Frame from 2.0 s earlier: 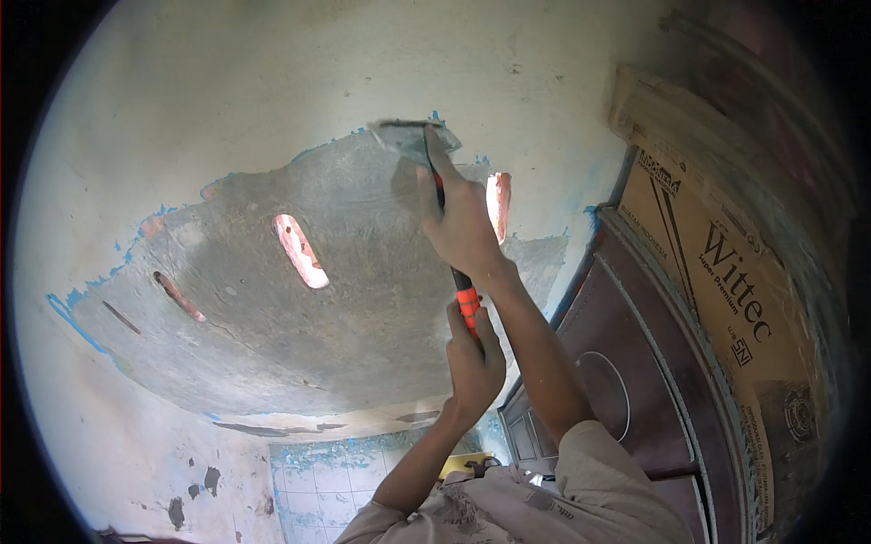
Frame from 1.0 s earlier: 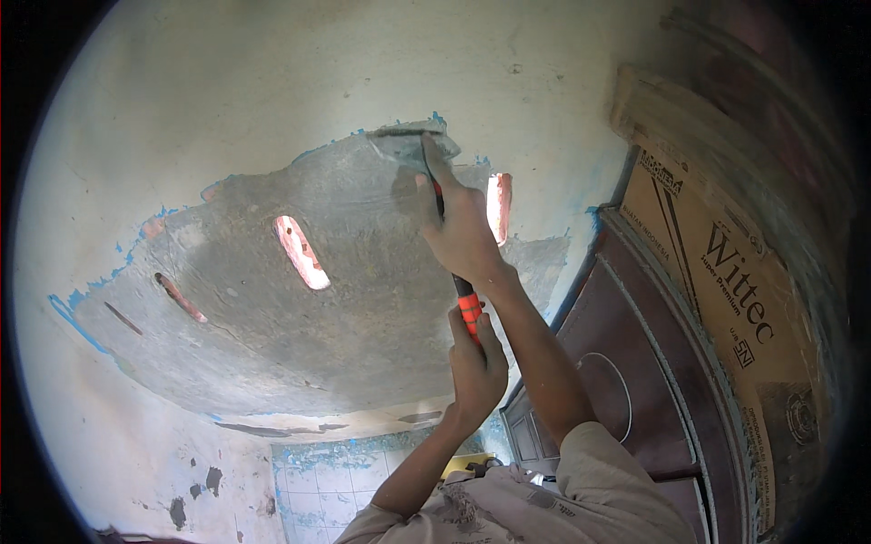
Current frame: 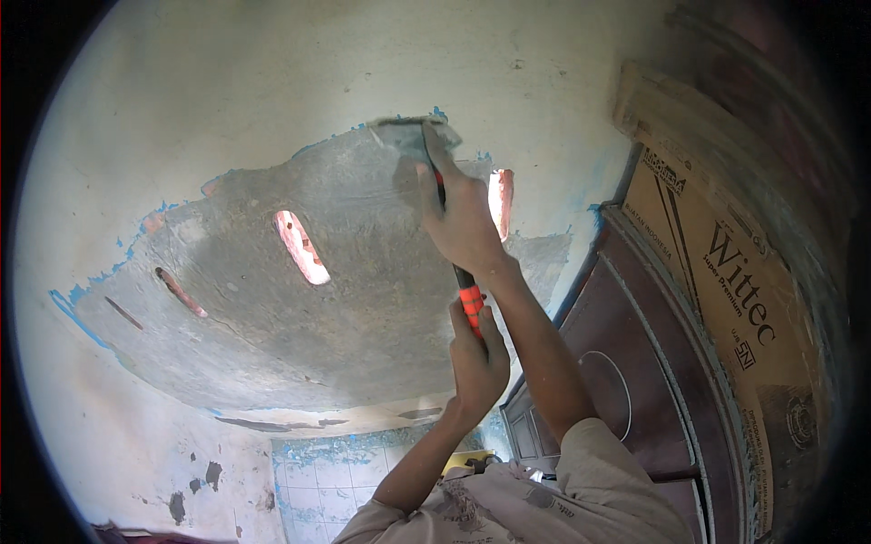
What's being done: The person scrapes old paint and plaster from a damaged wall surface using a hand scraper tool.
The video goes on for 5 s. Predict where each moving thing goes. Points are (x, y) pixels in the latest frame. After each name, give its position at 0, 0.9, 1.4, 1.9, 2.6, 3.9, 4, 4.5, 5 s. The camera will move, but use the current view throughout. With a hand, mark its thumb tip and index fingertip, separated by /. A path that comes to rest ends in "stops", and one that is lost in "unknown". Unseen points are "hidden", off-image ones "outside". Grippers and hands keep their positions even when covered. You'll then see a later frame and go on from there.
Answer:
hand scraper with orange and black handle: (446, 218) (446, 221) (447, 211) (449, 222) (450, 217) (435, 240) (425, 268) (441, 353) (438, 364)
left hand: (487, 313)/(475, 303) (485, 311)/(479, 297) (488, 307)/(477, 296) (485, 313)/(480, 300) (486, 309)/(480, 296) (476, 328)/(467, 320) (461, 351)/(449, 339) (417, 401)/(426, 385) (440, 333)/(446, 334)
right hand: (421, 167)/(434, 123) (420, 175)/(430, 131) (422, 172)/(429, 125) (420, 172)/(432, 131) (423, 170)/(433, 129) (414, 222)/(426, 172) (410, 276)/(427, 224) (446, 374)/(436, 360) (443, 417)/(440, 391)

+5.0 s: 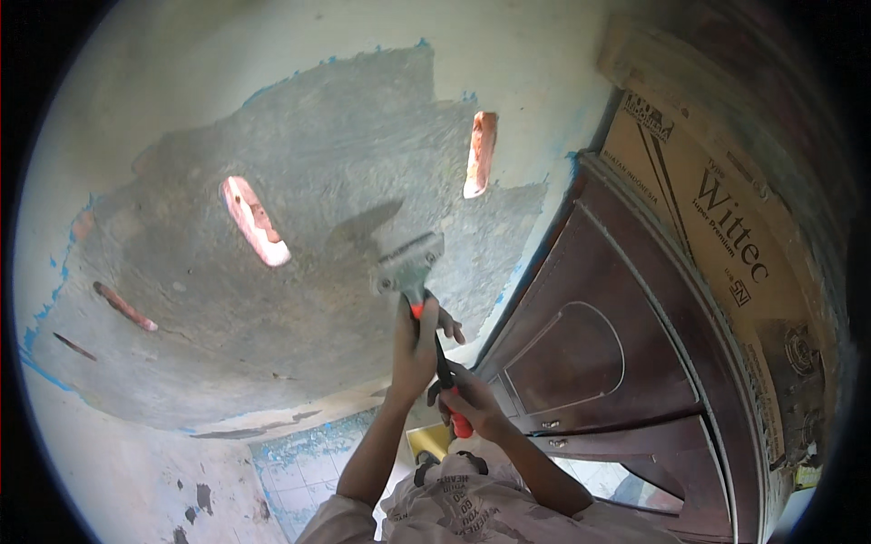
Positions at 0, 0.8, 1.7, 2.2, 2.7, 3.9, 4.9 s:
hand scraper with orange and black handle: (430, 337) (443, 221) (444, 217) (444, 213) (447, 217) (447, 208) (445, 209)
left hand: (432, 301)/(437, 302) (418, 183)/(448, 199) (421, 173)/(444, 192) (415, 174)/(429, 191) (419, 173)/(439, 195) (422, 155)/(441, 186) (419, 151)/(440, 183)
right hand: (443, 394)/(432, 366) (471, 320)/(478, 278) (476, 321)/(477, 277) (477, 316)/(485, 269) (476, 314)/(482, 269) (474, 313)/(478, 266) (473, 316)/(473, 270)

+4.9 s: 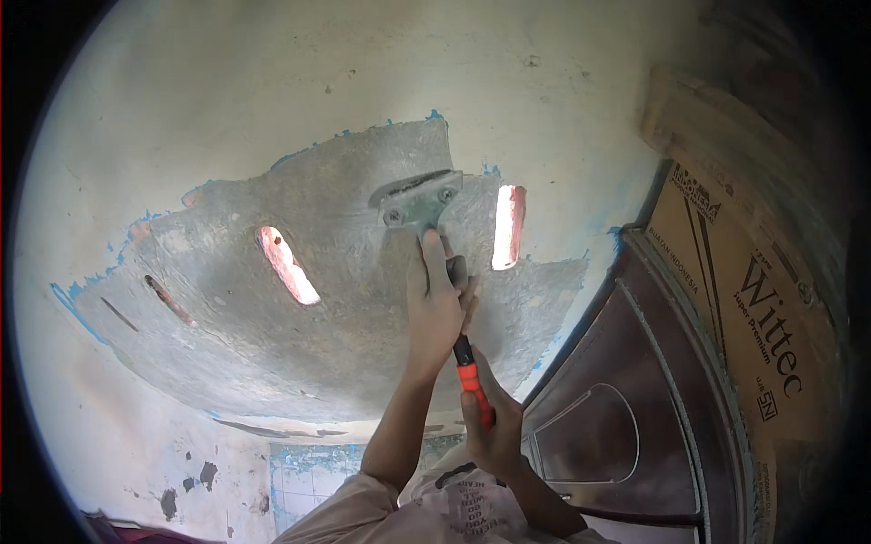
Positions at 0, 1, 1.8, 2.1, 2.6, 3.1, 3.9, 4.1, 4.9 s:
hand scraper with orange and black handle: (453, 284) (451, 318) (459, 281) (461, 271) (459, 271) (462, 279) (461, 254) (460, 266) (463, 261)
left hand: (428, 226)/(451, 258) (429, 282)/(451, 288) (441, 246)/(474, 272) (441, 238)/(470, 267) (443, 238)/(466, 272) (445, 242)/(469, 273) (445, 218)/(470, 250) stops
right hand: (467, 391)/(477, 347) (476, 418)/(485, 378) (473, 383)/(489, 344) (473, 375)/(487, 334) (472, 377)/(487, 336) (473, 381)/(489, 340) (475, 372)/(493, 325) (474, 384)/(492, 337) (477, 377)/(494, 333)

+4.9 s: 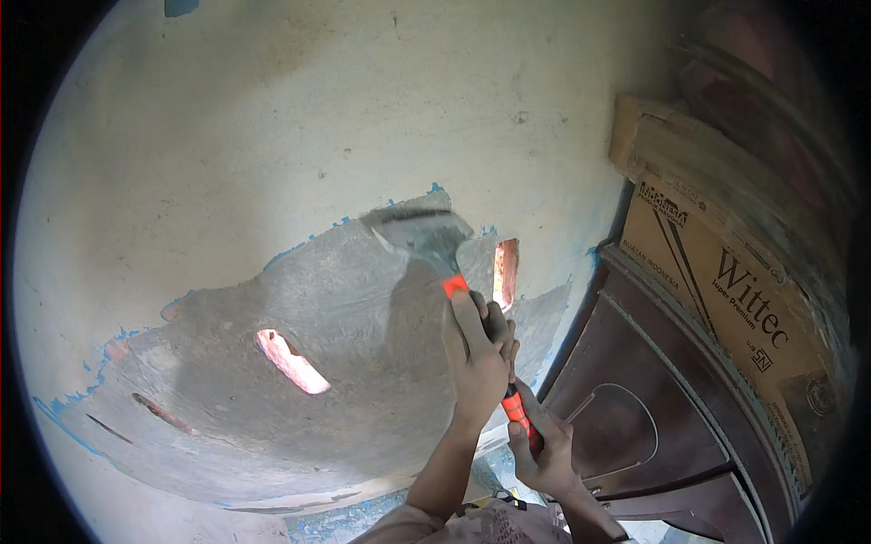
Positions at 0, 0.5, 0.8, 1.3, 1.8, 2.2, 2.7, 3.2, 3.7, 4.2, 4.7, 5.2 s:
hand scraper with orange and black handle: (476, 324) (469, 314) (468, 314) (467, 327) (474, 374) (477, 349) (483, 341) (479, 348) (483, 339) (485, 338) (492, 342) (495, 329)
left hand: (455, 290)/(484, 317) (440, 284)/(477, 309) (434, 282)/(477, 309) (437, 292)/(475, 321) (461, 356)/(483, 371) (469, 326)/(486, 350) (471, 313)/(492, 341) (463, 321)/(487, 351) (468, 311)/(492, 342) (470, 311)/(495, 343) (475, 315)/(499, 343) (482, 302)/(506, 326)
right hand: (512, 422)/(518, 380) (516, 422)/(521, 376) (515, 424)/(519, 375) (513, 435)/(514, 389) (496, 448)/(504, 419) (507, 430)/(514, 396) (524, 422)/(526, 389) (514, 421)/(515, 398) (519, 414)/(522, 388) (522, 414)/(525, 387) (525, 410)/(529, 380) (526, 402)/(531, 371)

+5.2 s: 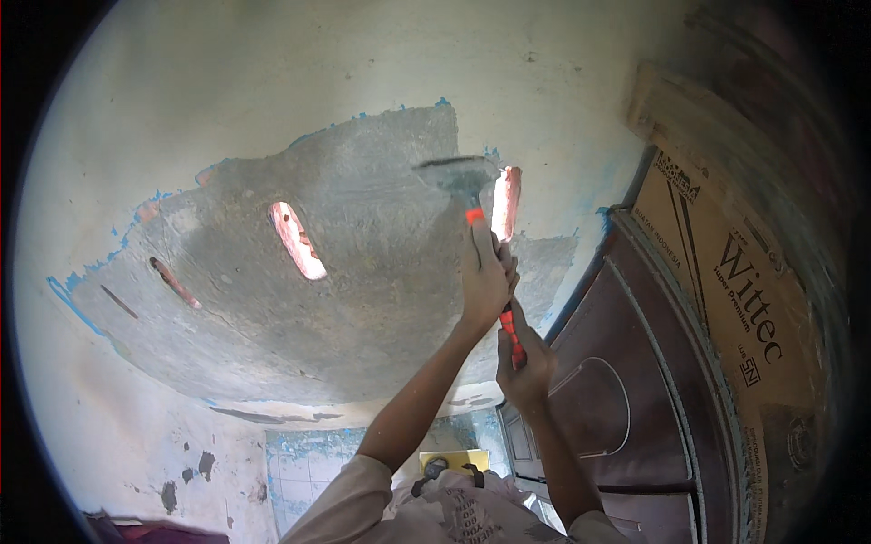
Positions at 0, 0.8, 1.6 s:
hand scraper with orange and black handle: (487, 253) (468, 269) (464, 266)
left hand: (478, 222)/(498, 253) (464, 234)/(478, 263) (459, 227)/(472, 262)
right hand: (503, 335)/(513, 304) (485, 345)/(497, 313) (473, 348)/(489, 316)

